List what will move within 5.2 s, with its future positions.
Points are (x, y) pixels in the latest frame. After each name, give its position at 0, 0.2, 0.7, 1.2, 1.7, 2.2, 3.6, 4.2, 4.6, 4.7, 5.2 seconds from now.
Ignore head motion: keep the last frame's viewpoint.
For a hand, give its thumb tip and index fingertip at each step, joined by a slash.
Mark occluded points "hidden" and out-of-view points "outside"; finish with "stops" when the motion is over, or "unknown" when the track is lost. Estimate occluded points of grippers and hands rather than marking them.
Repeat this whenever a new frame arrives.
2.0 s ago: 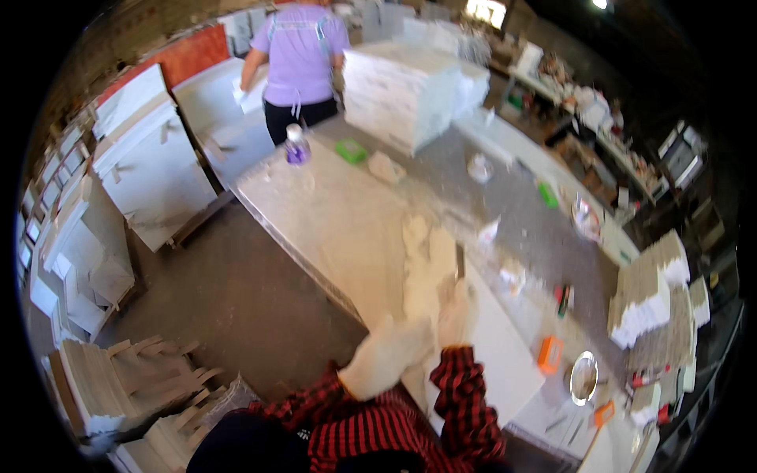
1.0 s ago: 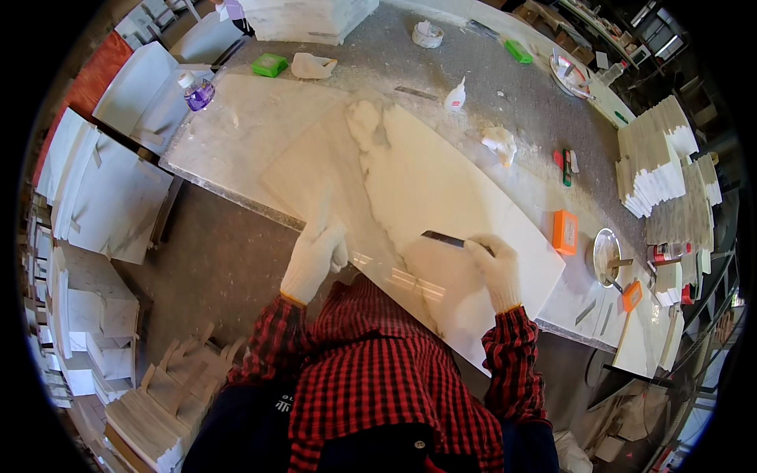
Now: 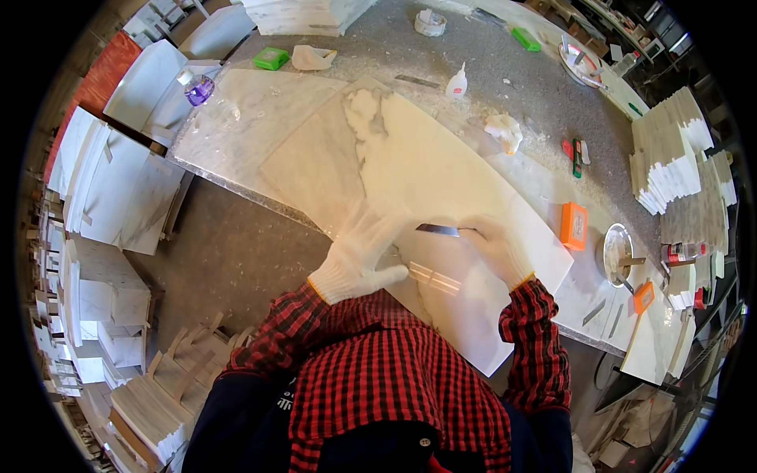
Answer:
flat steel scraper blade: (440, 229) (430, 231) (427, 238) (428, 246) (429, 261) (375, 275) (458, 282) (478, 292) (491, 297) (488, 297) (483, 290)
dark steel scraper blade: (628, 286) (628, 286) (628, 286) (628, 286) (628, 286) (628, 286) (628, 286) (630, 288) (497, 286) (490, 288) (495, 276)
left hand: (399, 270)/(401, 208) (399, 290)/(412, 226) (397, 296)/(412, 239) (398, 296)/(413, 243) (395, 296)/(416, 253) (388, 278)/(372, 224) (458, 309)/(458, 312) (479, 318)/(463, 330) (484, 318)/(475, 329) (479, 315)/(472, 328) (471, 307)/(468, 320)
right hand: (466, 234)/(461, 229) (455, 233)/(442, 223) (446, 244)/(429, 228) (443, 256)/(432, 240) (441, 275)/(435, 254) (387, 301)/(388, 282) (606, 304)/(621, 292) (630, 299)/(630, 296) (507, 313)/(498, 312) (504, 311)/(495, 312) (498, 303)/(495, 301)

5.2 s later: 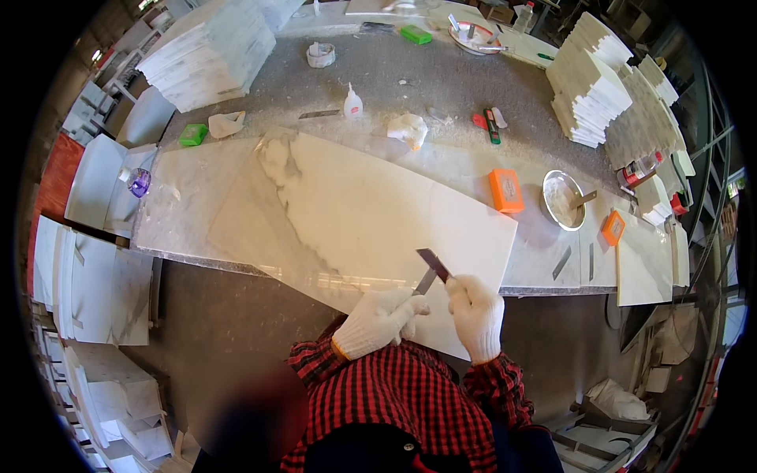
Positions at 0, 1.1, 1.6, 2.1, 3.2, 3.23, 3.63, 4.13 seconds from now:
flat steel scraper blade: (426, 281) (433, 280) (396, 265) (409, 295) (355, 325) (347, 322) (368, 314) (382, 280)
dark steel scraper blade: (434, 265) (430, 272) (518, 241) (571, 221) hidden hidden hidden hidden
left hand: (419, 301)/(423, 314) (422, 306)/(426, 319) (399, 291)/(408, 302) (412, 319)/(421, 322) (263, 280)/(262, 249) (274, 287)/(278, 257) (298, 276)/(304, 255) (296, 217)/(305, 195)
right hand: (446, 289)/(444, 288) (457, 292)/(453, 291) (532, 265)/(524, 274) (583, 229)/(585, 219) (352, 342)/(355, 335) (335, 338)/(342, 329) (348, 329)/(349, 324) (374, 297)/(392, 280)

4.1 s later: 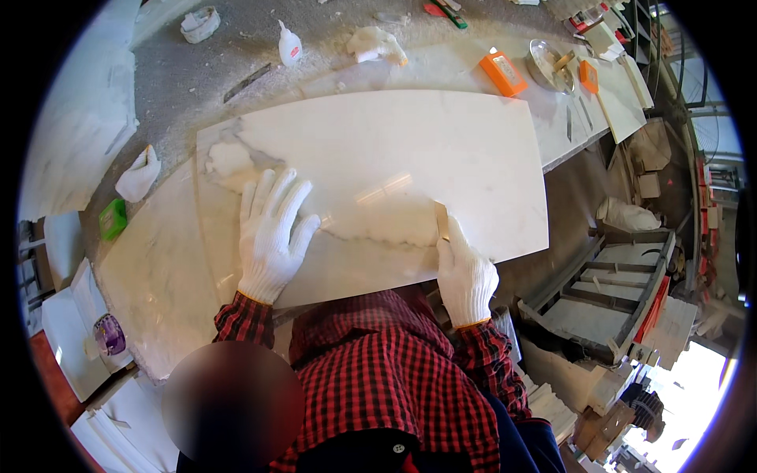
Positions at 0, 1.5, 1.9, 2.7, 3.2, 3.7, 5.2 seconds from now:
flat steel scraper blade: (442, 221) (432, 216) (309, 245) (436, 214) (318, 258) (445, 237) (563, 82)
left hand: (307, 217)/(303, 185) (309, 219)/(305, 189) (284, 205)/(282, 173) (311, 247)/(302, 216) (280, 251)/(262, 216) (418, 272)/(417, 228) (345, 294)/(322, 286)
right hand: (446, 243)/(451, 216) (430, 236)/(442, 209) (329, 270)/(320, 232) (438, 237)/(446, 207) (338, 275)/(329, 244) (451, 267)/(448, 239) (574, 89)/(567, 81)

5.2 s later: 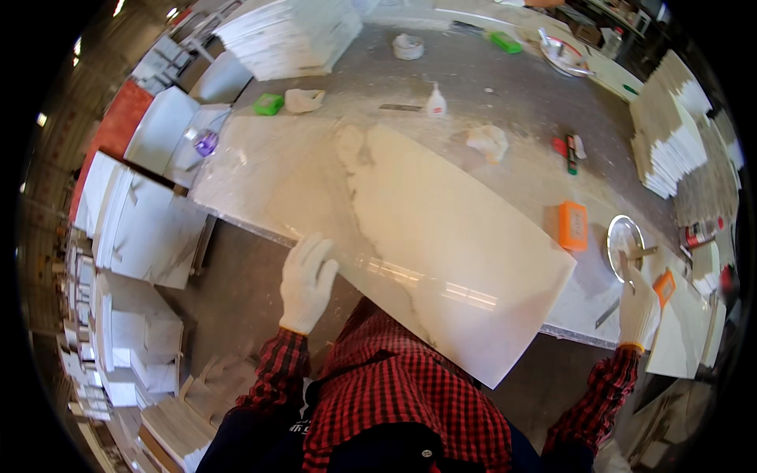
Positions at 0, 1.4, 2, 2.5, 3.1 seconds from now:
left hand: (332, 264)/(325, 245) (309, 213)/(308, 183) (327, 312)/(344, 277) (255, 217)/(251, 194) (291, 200)/(288, 179)
right hand: (628, 276)/(629, 267) (457, 377)/(453, 377) (441, 362)/(441, 361) (470, 368)/(466, 357) (449, 343)/(454, 333)

